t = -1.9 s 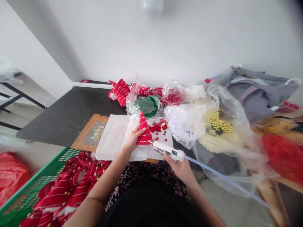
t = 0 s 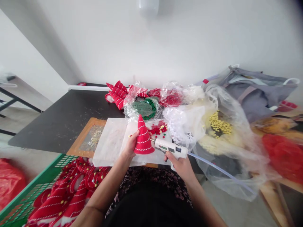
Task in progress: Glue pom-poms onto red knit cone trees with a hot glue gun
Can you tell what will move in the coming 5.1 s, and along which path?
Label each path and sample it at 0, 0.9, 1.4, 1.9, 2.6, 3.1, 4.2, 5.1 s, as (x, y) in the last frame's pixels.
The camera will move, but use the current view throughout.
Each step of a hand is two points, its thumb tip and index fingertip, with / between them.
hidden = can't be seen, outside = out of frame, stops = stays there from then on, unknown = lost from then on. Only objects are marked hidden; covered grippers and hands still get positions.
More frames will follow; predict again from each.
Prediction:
red knit cone tree: (143, 138) (145, 136) (146, 137) (147, 138) (147, 140) (147, 140) (149, 144) (139, 138)
white hot glue gun: (171, 149) (162, 157) (166, 153) (166, 152) (172, 147) (175, 148) (176, 147) (176, 155)
left hand: (141, 129)/(148, 128) (149, 131)/(146, 130) (146, 129)/(145, 126) (148, 131)/(147, 127) (145, 131)/(151, 127) (146, 131)/(152, 128) (150, 137)/(152, 134) (138, 131)/(141, 130)
right hand: (167, 150)/(165, 159) (159, 155)/(163, 161) (162, 153)/(164, 155) (162, 153)/(164, 153) (167, 146)/(166, 153) (168, 148)/(168, 146) (168, 145)/(167, 143) (175, 156)/(176, 164)

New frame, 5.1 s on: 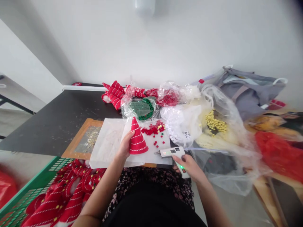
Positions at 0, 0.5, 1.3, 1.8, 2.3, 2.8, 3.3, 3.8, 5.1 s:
red knit cone tree: (137, 139) (139, 140) (143, 140) (144, 141) (141, 140) (141, 140) (143, 142) (142, 141) (147, 140)
white hot glue gun: (174, 154) (165, 152) stops
green pom-pom: (162, 134) (162, 134) hidden hidden hidden hidden (146, 137) (146, 135) (152, 135)
left hand: (136, 131)/(139, 130) (138, 132)/(140, 132) (143, 132)/(145, 130) (143, 133)/(146, 130) (141, 132)/(144, 131) (140, 132)/(143, 131) (141, 133)/(145, 131) (140, 132)/(144, 132) (147, 133)/(149, 133)
right hand: (173, 155)/(174, 163) (164, 141)/(163, 139) (155, 137)/(152, 137) (152, 140)/(147, 142) (158, 137)/(155, 136) (164, 134)/(161, 137) (146, 135)/(145, 136) (146, 119)/(143, 120) (187, 134)/(183, 135)

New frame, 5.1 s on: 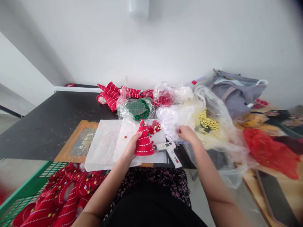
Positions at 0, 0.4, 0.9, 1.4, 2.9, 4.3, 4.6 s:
red knit cone tree: (144, 140) (145, 140) (147, 141) (148, 141) (151, 144) (149, 141) (151, 141)
white pom-pom: hidden (180, 127) (167, 134) (152, 143) (157, 147) hidden hidden
green pom-pom: (149, 135) (150, 135) (152, 135) (154, 135) (157, 137) hidden hidden
left hand: (143, 133)/(145, 133) (144, 132)/(147, 132) (147, 132)/(149, 133) (148, 132)/(150, 134) (152, 134)/(153, 134) stops
right hand: (182, 133)/(178, 134) (179, 129)/(177, 128) (152, 143)/(150, 146) (204, 130)/(203, 130) (156, 130)/(156, 128) (150, 142)/(143, 140) (154, 138)/(149, 137)

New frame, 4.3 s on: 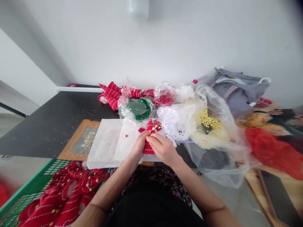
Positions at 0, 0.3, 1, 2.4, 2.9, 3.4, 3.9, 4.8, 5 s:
red knit cone tree: (150, 139) (151, 140) (149, 139) (144, 135) (125, 132) hidden hidden hidden hidden
white hot glue gun: (174, 144) (174, 144) (174, 144) (174, 144) (174, 144) (174, 144) (167, 147) (175, 145) (176, 146)
red knit cone tree: (112, 100) (112, 100) (112, 100) (112, 100) (112, 100) (112, 100) (108, 102) (139, 137) (137, 140)
white pom-pom: hidden hidden (150, 141) (147, 136) (130, 134) hidden hidden hidden hidden
green pom-pom: hidden hidden (152, 132) (149, 130) (127, 125) hidden hidden hidden hidden
left hand: (151, 132)/(150, 134) (151, 131)/(152, 132) (146, 130)/(151, 129) (143, 128)/(145, 129) (120, 125)/(121, 123) (77, 134)/(75, 134) (109, 99)/(109, 100) (135, 128)/(138, 128) (135, 127)/(141, 129)
right hand: (150, 141)/(143, 139) (154, 137)/(149, 136) (162, 133)/(160, 134) (159, 135)/(157, 135) (159, 130)/(157, 130) (159, 134)/(158, 134) (170, 154)/(173, 149) (169, 150)/(165, 144) (169, 151)/(165, 149)

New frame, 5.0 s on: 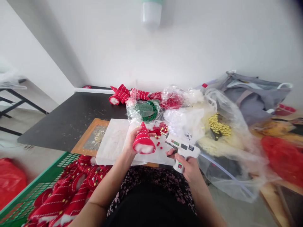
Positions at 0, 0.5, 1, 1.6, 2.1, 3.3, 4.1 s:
white hot glue gun: (182, 148) (177, 154) (173, 155) (175, 151) (174, 152) (173, 156) (175, 150)
red knit cone tree: (143, 140) (146, 137) (147, 135) (149, 136) (149, 136) (151, 135) (152, 137)
left hand: (142, 128)/(148, 130) (148, 129)/(147, 131) (149, 128)/(146, 129) (147, 128)/(147, 130) (147, 128)/(147, 129) (152, 128)/(149, 128) (152, 129)/(149, 129)
right hand: (175, 153)/(171, 151) (173, 156)/(168, 158) (168, 158)/(169, 167) (170, 154)/(169, 156) (170, 155)/(169, 154) (169, 158)/(170, 160) (170, 153)/(170, 152)

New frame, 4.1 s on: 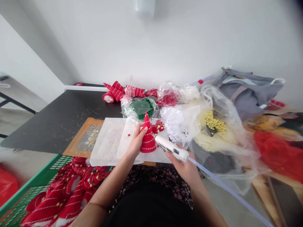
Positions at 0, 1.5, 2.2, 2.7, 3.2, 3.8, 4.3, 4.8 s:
white hot glue gun: (172, 149) (177, 145) (177, 144) (178, 143) (175, 152) (166, 151) stops
red knit cone tree: (148, 136) (148, 138) (149, 140) (150, 144) (137, 135) (138, 136) (142, 137) (143, 137)
left hand: (148, 127)/(145, 127) (147, 128)/(147, 128) (148, 130)/(148, 129) (152, 133)/(151, 132) (136, 126)/(135, 125) (137, 126)/(137, 127) (141, 128)/(141, 128) (142, 128)/(141, 128)
right hand: (167, 152)/(167, 151) (170, 149)/(169, 148) (170, 148)/(171, 148) (170, 146)/(170, 143) (174, 153)/(181, 162) (156, 144)/(152, 142) (153, 136)/(151, 136) (151, 137)/(148, 138)

